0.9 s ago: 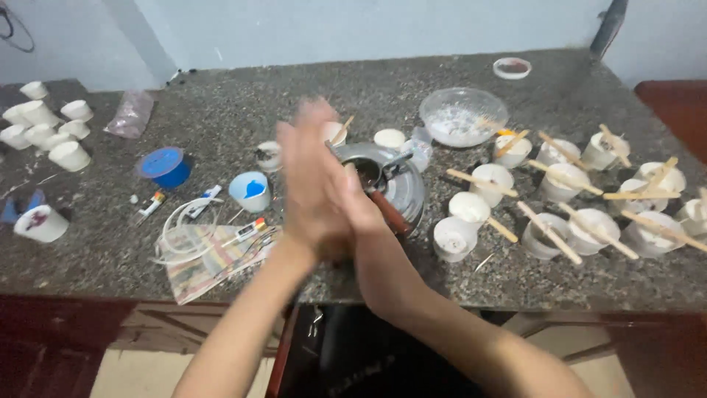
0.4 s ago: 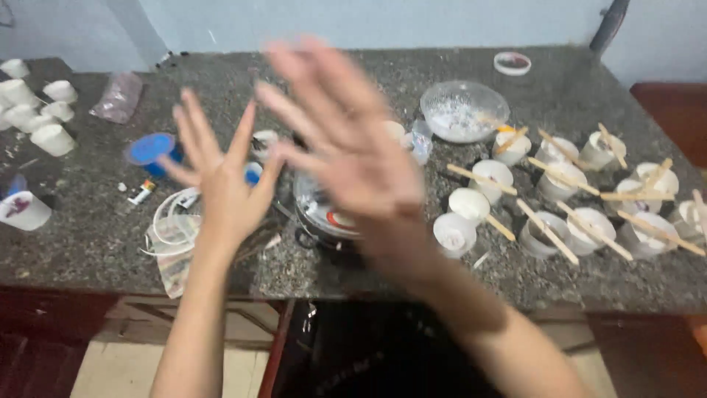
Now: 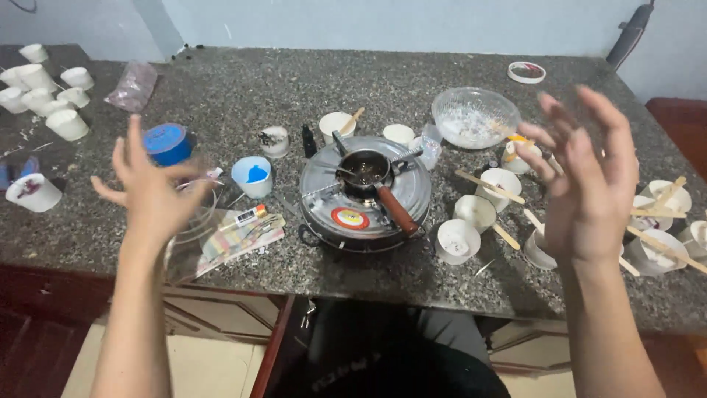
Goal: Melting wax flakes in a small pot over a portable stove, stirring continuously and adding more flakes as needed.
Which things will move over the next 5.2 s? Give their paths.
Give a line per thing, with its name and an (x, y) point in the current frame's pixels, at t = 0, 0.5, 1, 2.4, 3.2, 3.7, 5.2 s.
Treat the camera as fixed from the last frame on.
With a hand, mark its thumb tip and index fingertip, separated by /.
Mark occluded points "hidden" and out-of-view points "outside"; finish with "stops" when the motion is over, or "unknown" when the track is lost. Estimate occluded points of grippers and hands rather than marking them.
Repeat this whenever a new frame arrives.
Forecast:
paper cup with blue wax: (253, 177) (253, 177) (253, 177) (272, 170) (277, 183) (272, 176) (274, 172)
left hand: (217, 175)/(195, 165) (236, 203)/(217, 196) (219, 159)/(226, 172) (269, 153)/(266, 145) (305, 184)/(297, 163) (300, 162)/(295, 151) (390, 171)/(412, 177)
right hand: (564, 134)/(574, 90) (496, 179)/(523, 138) (500, 187)/(519, 154) (497, 182)/(505, 161) (530, 181)/(536, 168) (539, 180)/(545, 166) (385, 223)/(385, 202)

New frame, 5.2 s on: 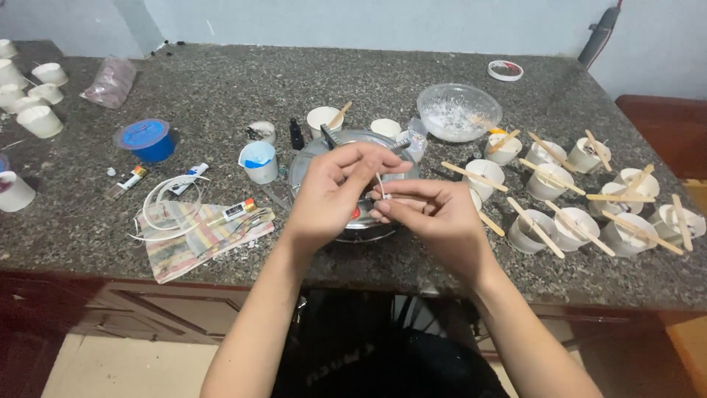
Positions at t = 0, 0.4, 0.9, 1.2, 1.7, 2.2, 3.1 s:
short white candle wick with metal tab: (381, 188) (406, 195) (423, 201) (456, 192) (454, 205) (470, 198) (455, 218)
left hand: (381, 153)/(402, 160) (410, 173)/(430, 178) (427, 182)/(441, 172) (366, 141)/(376, 113) (356, 156)/(382, 154) (477, 237)/(457, 210) (456, 235)/(448, 224)
right hand: (377, 207)/(376, 187) (395, 204)/(390, 197) (416, 208)/(410, 196) (445, 205)/(446, 193) (445, 213)/(442, 205) (459, 199)/(458, 191) (449, 210)/(444, 201)

